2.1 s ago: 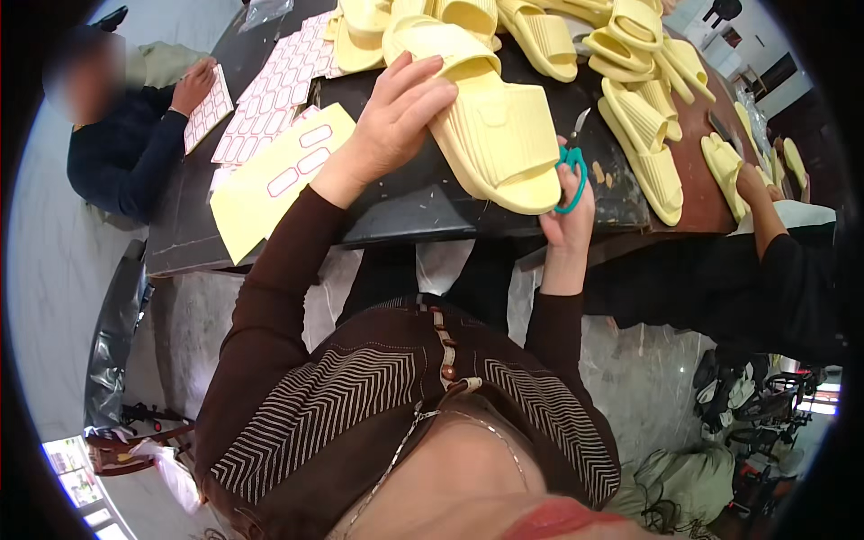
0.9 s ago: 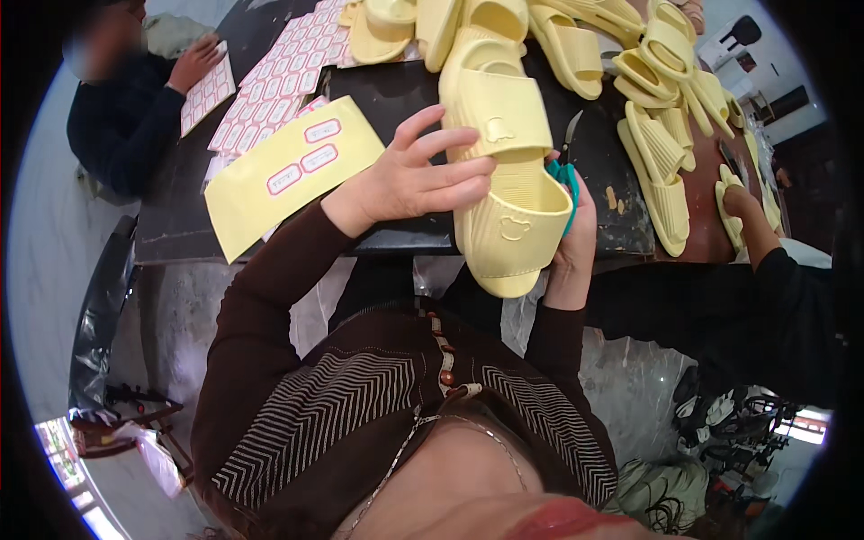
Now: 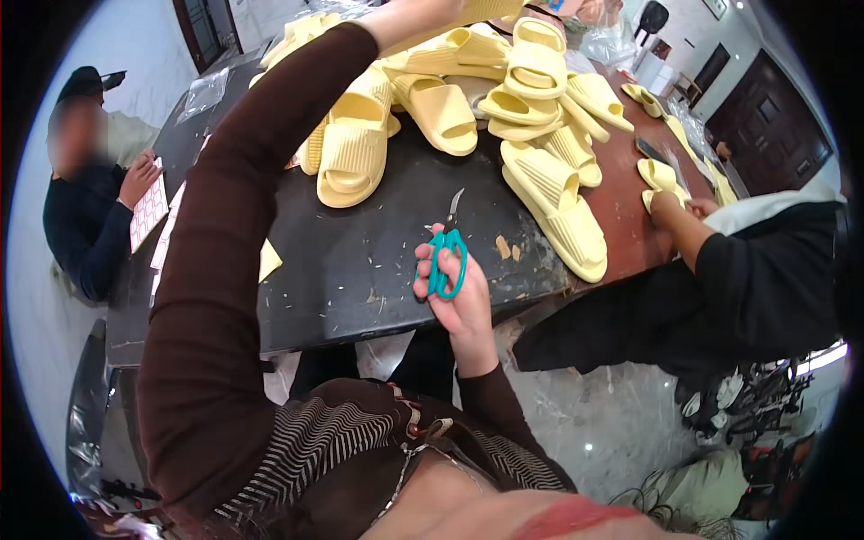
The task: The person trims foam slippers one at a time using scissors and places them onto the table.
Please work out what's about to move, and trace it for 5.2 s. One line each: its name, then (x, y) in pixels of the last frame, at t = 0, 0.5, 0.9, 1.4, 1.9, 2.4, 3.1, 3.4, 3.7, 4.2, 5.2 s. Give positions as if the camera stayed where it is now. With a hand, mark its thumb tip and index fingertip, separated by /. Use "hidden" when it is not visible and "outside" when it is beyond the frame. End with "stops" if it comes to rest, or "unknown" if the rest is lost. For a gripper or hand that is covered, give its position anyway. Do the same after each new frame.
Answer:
teal-handled scissors: (448, 246) (439, 260) (457, 257) (453, 246) (463, 243) (464, 245) (449, 236) (431, 226) (413, 207) (405, 204) (436, 207)
nested pair of yellow foam slippers: (486, 11) (515, 6) hidden hidden hidden hidden hidden hidden hidden hidden hidden
nested pair of yellow foam slippers: (355, 135) (355, 135) (355, 135) (355, 135) (359, 155) (387, 141) (310, 249) (311, 272) (317, 281) stops
left hand: outside outside (520, 46)/(504, 40) (313, 125)/(305, 126) (346, 159)/(349, 172) (395, 119)/(399, 125) (292, 266)/(315, 239) (288, 296)/(308, 264) (298, 306)/(309, 275) (298, 313)/(309, 282) (288, 328)/(307, 278)
right hand: (445, 248)/(434, 229) (439, 270)/(421, 242) (456, 265)/(440, 239) (457, 247)/(444, 225) (469, 241)/(460, 222) (463, 243)/(458, 223) (423, 247)/(437, 211) (412, 233)/(431, 184) (418, 225)/(407, 177) (419, 217)/(393, 172) (430, 218)/(419, 172)

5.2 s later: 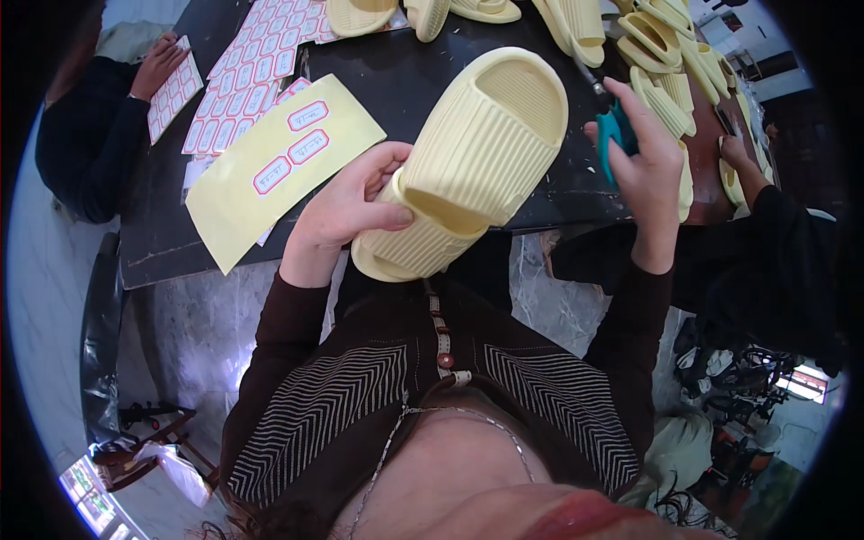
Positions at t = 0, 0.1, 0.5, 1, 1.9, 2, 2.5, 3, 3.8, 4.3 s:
teal-handled scissors: (609, 119) (621, 121) (621, 142) (635, 143) (647, 152) (645, 140) (589, 134) (553, 132) (536, 137) hidden
nested pair of yellow foam slippers: (462, 169) (468, 171) (479, 182) (483, 190) (487, 199) (482, 189) (427, 153) (474, 125) (717, 107) (695, 69)
left hand: (415, 218)/(427, 158) (411, 223)/(431, 155) (406, 236)/(432, 160) (410, 246)/(434, 167) (413, 248)/(435, 171) (418, 233)/(438, 162) (382, 138)/(417, 134) (408, 102)/(451, 94) (731, 104)/(719, 93) (696, 78)/(673, 64)
right hand: (594, 126)/(602, 79) (604, 132)/(614, 85) (609, 171)/(594, 105) (629, 170)/(604, 111) (642, 177)/(618, 128) (639, 155)/(621, 110) (577, 140)/(574, 105) (553, 136)/(565, 108) (534, 143)/(548, 137) (536, 147)/(538, 127)

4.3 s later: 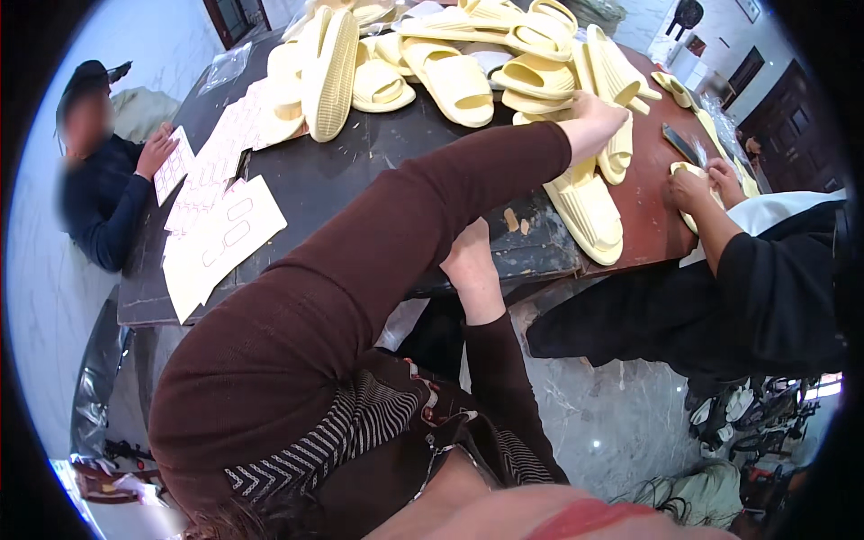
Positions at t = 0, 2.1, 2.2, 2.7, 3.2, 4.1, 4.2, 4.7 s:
teal-handled scissors: hidden (434, 202) (420, 203) (453, 208) (473, 192) (421, 192) (419, 191) (417, 184)
nested pair of yellow foam slippers: (329, 70) (276, 201) (280, 207) (309, 213) (316, 217) stops
left hand: (616, 104)/(593, 100) (268, 225)/(277, 208) (277, 235)/(288, 219) (298, 250)/(310, 240) (247, 212)/(243, 182) (301, 256)/(289, 211) (307, 263)/(291, 213) (309, 270)/(293, 216)
right hand: (423, 220)/(427, 201) (418, 205)/(421, 181) (397, 209)/(407, 181) (426, 212)/(442, 183) (453, 198)/(458, 173) (431, 210)/(413, 160) (429, 209)/(411, 160) (433, 201)/(407, 157)

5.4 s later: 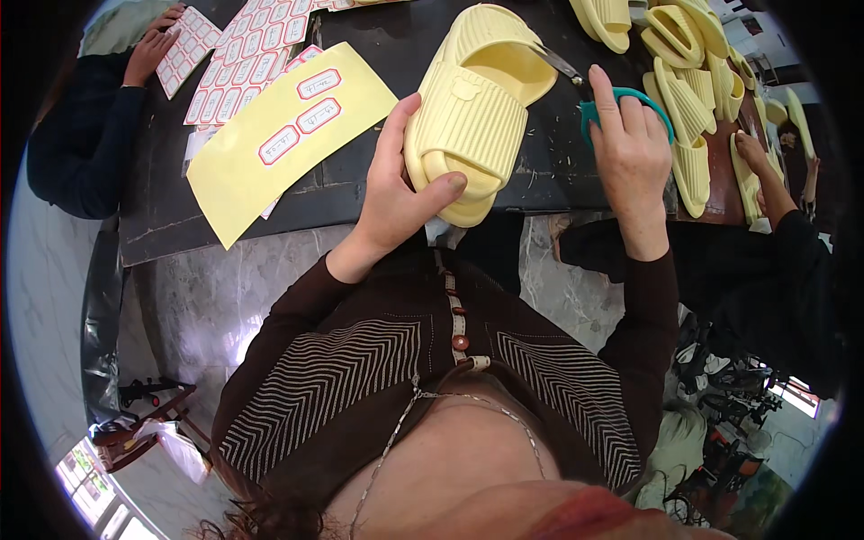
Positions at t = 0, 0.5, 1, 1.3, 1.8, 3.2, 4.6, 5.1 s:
teal-handled scissors: (589, 97) (589, 94) (585, 87) (588, 87) (588, 87) (593, 134) (582, 172) (579, 172)
nested pair of yellow foam slippers: (477, 111) (477, 110) (474, 112) (475, 112) (477, 112) (472, 93) (499, 86) (500, 86)
left hand: (453, 179)/(417, 99) (465, 178)/(417, 99) (463, 176)/(414, 99) (455, 180)/(419, 99) (459, 180)/(421, 99) (429, 143)/(411, 87) (484, 61)/(464, 19) (486, 62)/(457, 18)
right hand: (602, 121)/(592, 67) (608, 108)/(594, 65) (605, 103)/(586, 59) (607, 103)/(588, 60) (610, 103)/(588, 60) (587, 146)/(588, 99) (604, 182)/(573, 144) (603, 181)/(576, 144)

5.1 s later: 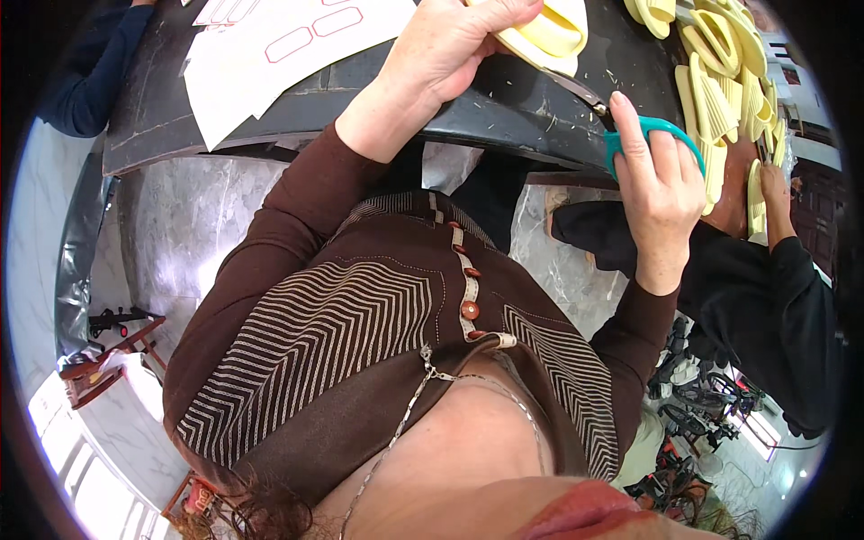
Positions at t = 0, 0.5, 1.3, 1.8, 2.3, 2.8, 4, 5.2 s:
teal-handled scissors: (612, 127) (617, 131) (616, 131) (640, 140) (608, 106) (672, 131) (627, 115) (616, 97)
nested pair of yellow foam slippers: (547, 24) (565, 29) (566, 35) (517, 5) (535, 4) (513, 15) hidden hidden
left hand: outside (561, 0)/outside (570, 10)/outside outside outside (387, 89)/outside unknown
right hand: (632, 145)/(615, 96) (638, 154)/(619, 98) (635, 155)/(618, 99) (644, 152)/(644, 101) (622, 126)/(606, 73) (659, 131)/(686, 94) (617, 111)/(635, 82) (612, 103)/(630, 72)

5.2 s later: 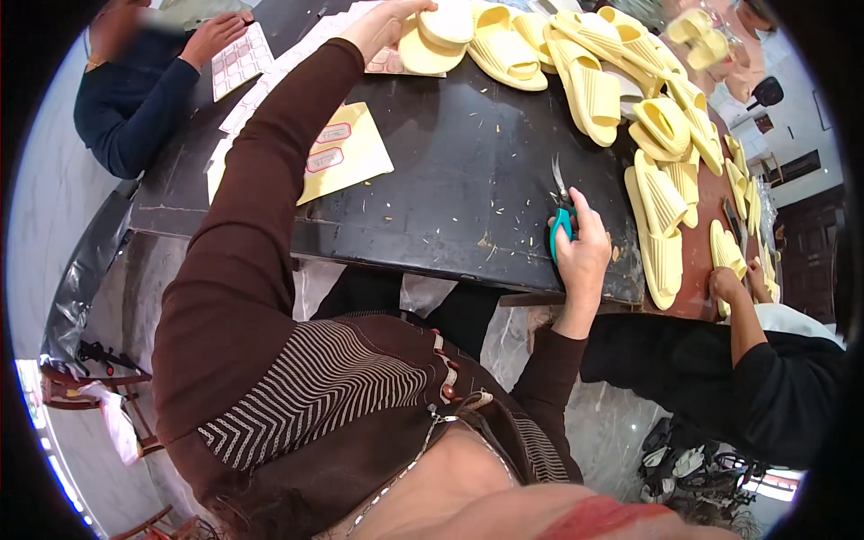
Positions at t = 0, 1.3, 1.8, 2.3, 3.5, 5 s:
teal-handled scissors: (563, 216) (597, 223) (600, 221) (600, 216) (563, 235) (579, 244)
nested pair of yellow foam slippers: (436, 34) (485, 167) (481, 163) (468, 162) (421, 189) (424, 202)
left hand: (434, 7)/(426, 14) (432, 137)/(446, 88) (508, 159)/(526, 137) (478, 158)/(495, 151) (384, 187)/(407, 138) (382, 203)/(408, 147)
right hand: (560, 222)/(573, 190) (585, 218)/(608, 202) (589, 215)/(611, 200) (590, 213)/(611, 200) (550, 242)/(567, 201) (574, 250)/(578, 206)

